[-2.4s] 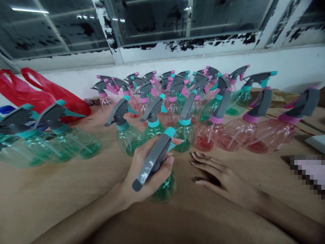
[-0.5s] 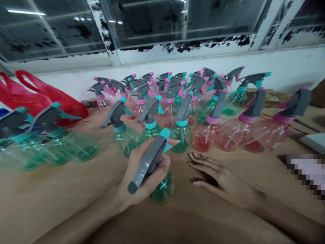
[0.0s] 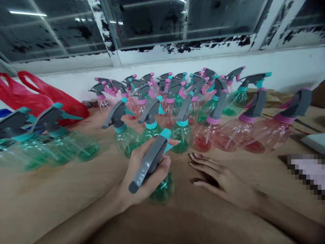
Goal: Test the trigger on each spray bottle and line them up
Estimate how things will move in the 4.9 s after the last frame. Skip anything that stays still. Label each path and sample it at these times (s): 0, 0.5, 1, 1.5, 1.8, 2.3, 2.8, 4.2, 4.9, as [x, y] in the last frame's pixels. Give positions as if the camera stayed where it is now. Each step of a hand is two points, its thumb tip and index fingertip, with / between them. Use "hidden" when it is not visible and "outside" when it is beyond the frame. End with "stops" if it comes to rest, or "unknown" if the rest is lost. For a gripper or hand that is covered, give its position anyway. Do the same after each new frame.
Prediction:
green spray bottle with grey and teal trigger: [156, 172] [156, 173] [156, 173] [156, 172] [156, 172] [157, 171] [157, 173] [94, 177] [94, 148]
left hand: [168, 158]/[175, 143] [165, 164]/[173, 157] [169, 159]/[177, 146] [168, 159]/[177, 143] [168, 159]/[176, 145] [168, 160]/[176, 148] [167, 160]/[172, 159] [91, 193]/[82, 174] [94, 155]/[85, 144]
right hand: [199, 184]/[190, 164] [199, 184]/[190, 165] [199, 184]/[190, 164] [199, 184]/[191, 165] [199, 184]/[191, 165] [199, 183]/[190, 165] [198, 183]/[189, 165] [88, 208]/[104, 167] [120, 152]/[132, 132]

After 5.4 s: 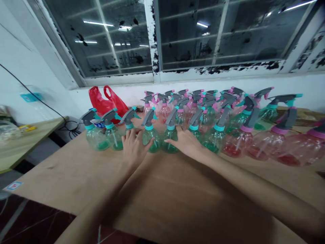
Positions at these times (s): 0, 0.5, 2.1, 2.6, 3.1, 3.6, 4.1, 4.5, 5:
green spray bottle with grey and teal trigger: [171, 134] [171, 141] [205, 158] [204, 154] [204, 155] [203, 155] stops
left hand: [152, 138]/[146, 131] [157, 156]/[153, 145] [208, 150]/[220, 140] [209, 150]/[219, 141] [210, 152]/[222, 142] [208, 152]/[220, 143] [209, 150]/[215, 147] [208, 147]/[215, 141] [209, 146]/[216, 139]
right hand: [166, 139]/[175, 127] [168, 147]/[175, 133] [230, 191]/[218, 166] [230, 187]/[218, 167] stops

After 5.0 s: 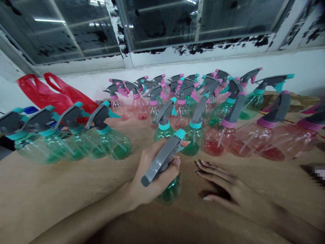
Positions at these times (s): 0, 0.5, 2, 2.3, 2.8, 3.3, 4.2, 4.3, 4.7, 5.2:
left hand: [176, 159]/[186, 149] [177, 159]/[187, 147] [174, 164]/[180, 160] [174, 165]/[181, 160] [175, 158]/[179, 153] [176, 157]/[183, 143] [176, 157]/[183, 143] [176, 157]/[183, 144] [176, 158]/[182, 148] [170, 156]/[180, 145]

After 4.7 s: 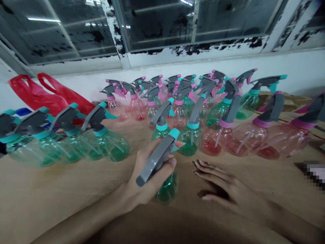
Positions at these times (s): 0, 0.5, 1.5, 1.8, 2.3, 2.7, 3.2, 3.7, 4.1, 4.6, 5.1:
left hand: [173, 159]/[180, 149] [168, 158]/[178, 146] [173, 156]/[178, 143] [171, 157]/[178, 143] [172, 157]/[178, 146] [170, 160]/[176, 154] [171, 155]/[178, 143] stops

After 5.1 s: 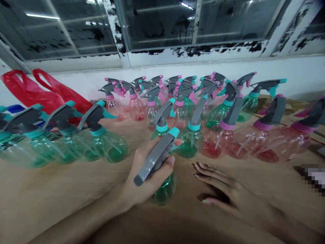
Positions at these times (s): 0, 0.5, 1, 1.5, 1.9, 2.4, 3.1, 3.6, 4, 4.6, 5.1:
green spray bottle with grey and teal trigger: [159, 171] [158, 172] [160, 172] [153, 172] [127, 173] [134, 144] [135, 138] stops
green spray bottle with grey and teal trigger: [162, 131] [162, 131] [162, 131] [162, 131] [162, 131] [162, 131] [162, 131] [163, 138] [164, 140] [176, 235] [185, 203]
left hand: [172, 158]/[180, 146] [172, 158]/[174, 156] [173, 157]/[177, 143] [168, 160]/[163, 144] [138, 170]/[126, 135] [107, 198]/[109, 179] [154, 212]/[153, 179] [152, 210]/[153, 179] [147, 204]/[152, 184] [197, 202]/[190, 165] [189, 175]/[199, 156]
right hand: [208, 200]/[196, 176] [206, 199]/[195, 176] [200, 203]/[191, 176] [145, 210]/[157, 161] [126, 193]/[140, 165] [128, 156]/[137, 134] [159, 161]/[161, 148] [161, 144]/[172, 124] [157, 148]/[168, 129] outside/[164, 190] [196, 232]/[187, 175]

